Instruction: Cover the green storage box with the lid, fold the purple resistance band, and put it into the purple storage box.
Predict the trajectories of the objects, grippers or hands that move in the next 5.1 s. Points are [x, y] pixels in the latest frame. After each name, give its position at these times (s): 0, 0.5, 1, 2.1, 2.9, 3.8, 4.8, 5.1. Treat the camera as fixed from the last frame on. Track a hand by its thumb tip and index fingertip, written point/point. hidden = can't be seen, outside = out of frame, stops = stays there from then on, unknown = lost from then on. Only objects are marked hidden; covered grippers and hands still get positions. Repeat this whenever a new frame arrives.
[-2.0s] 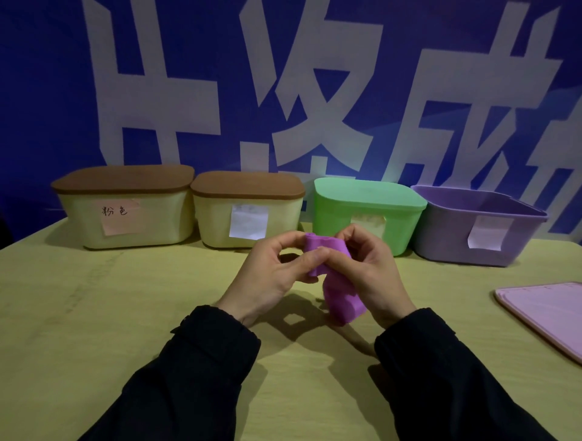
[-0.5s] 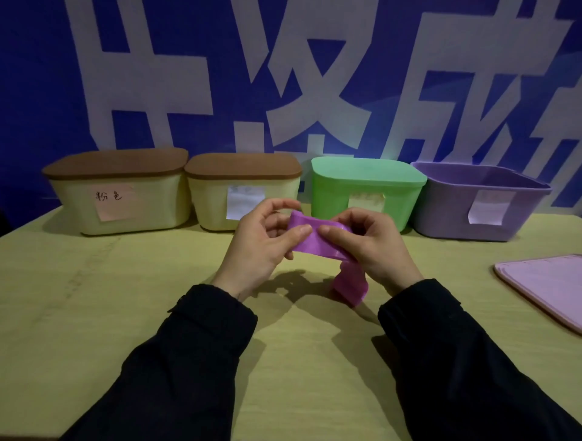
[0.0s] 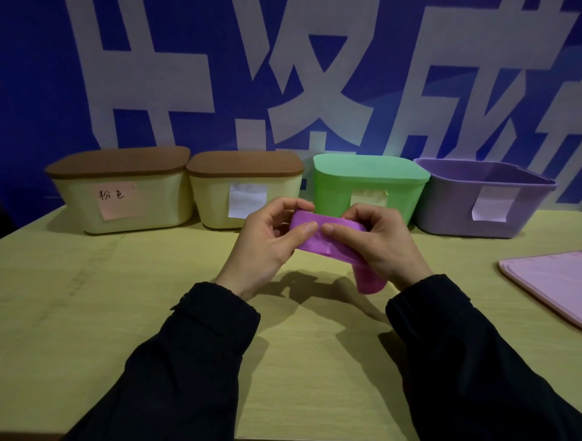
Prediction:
purple resistance band: [331, 241] [331, 240] [328, 227] [325, 228] [327, 229] [322, 230] stops
left hand: [311, 224]/[313, 210] [308, 220]/[312, 210] [300, 212]/[298, 195] [300, 220]/[297, 204] [295, 218]/[295, 199] [291, 216]/[304, 198] [299, 216]/[300, 194] [307, 220]/[305, 207]
right hand: [323, 228]/[337, 235] [324, 224]/[333, 235] [339, 221]/[346, 230] [341, 220]/[350, 229] [344, 227]/[351, 227] [335, 227]/[341, 226] [339, 221]/[339, 219] [333, 224]/[333, 222]

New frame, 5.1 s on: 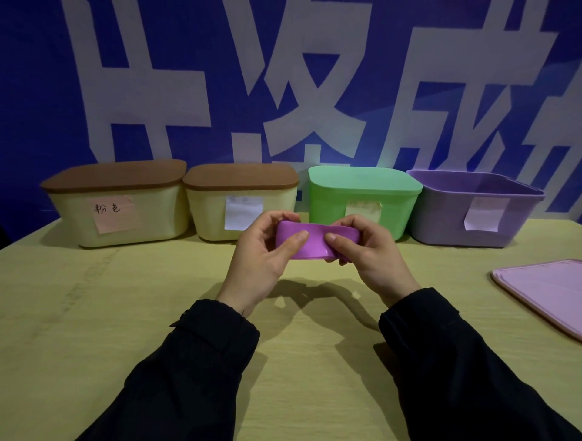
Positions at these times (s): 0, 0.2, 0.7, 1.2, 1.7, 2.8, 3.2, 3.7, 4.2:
purple resistance band: [316, 241] [316, 241] [314, 242] [313, 242] [315, 237] [314, 237] [305, 240] [305, 240] [306, 235]
left hand: [302, 233]/[300, 220] [303, 235]/[294, 220] [301, 234]/[301, 220] [296, 231]/[305, 213] [299, 228]/[296, 213] [304, 233]/[304, 207] [307, 236]/[295, 215] [301, 233]/[306, 216] [317, 237]/[309, 220]
right hand: [328, 237]/[328, 234] [328, 236]/[332, 229] [323, 239]/[326, 238] [322, 239]/[322, 236] [328, 234]/[319, 229] [326, 231]/[320, 224] [317, 238]/[310, 231] [318, 235]/[313, 231] [318, 232]/[318, 225]

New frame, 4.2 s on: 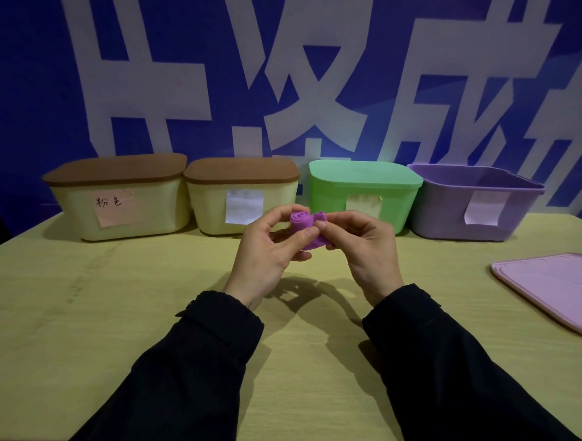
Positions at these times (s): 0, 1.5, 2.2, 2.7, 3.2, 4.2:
purple resistance band: [306, 227] [313, 231] [450, 182] hidden hidden hidden
pink box lid: [548, 286] [548, 286] [548, 286] [548, 286] [574, 288] [536, 209]
left hand: [317, 230]/[310, 213] [311, 227]/[313, 221] [439, 179]/[434, 173] [455, 189]/[456, 183] [518, 244]/[519, 245] [477, 222]/[476, 213]
right hand: [318, 225]/[319, 218] [321, 229]/[327, 226] [456, 185]/[463, 180] [462, 168]/[464, 176] [507, 282]/[522, 286] outside

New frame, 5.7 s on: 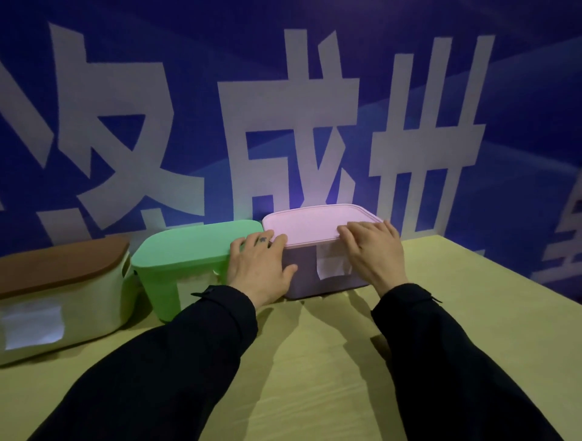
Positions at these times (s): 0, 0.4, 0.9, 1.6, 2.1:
left hand: [296, 260]/[284, 233] [288, 247]/[285, 238] [291, 247]/[284, 241] [293, 248]/[283, 236] [290, 253]/[286, 234]
right hand: [344, 228]/[343, 234] [338, 225]/[346, 238] [282, 223]/[295, 216] [307, 214]/[317, 232] [307, 230]/[310, 237]

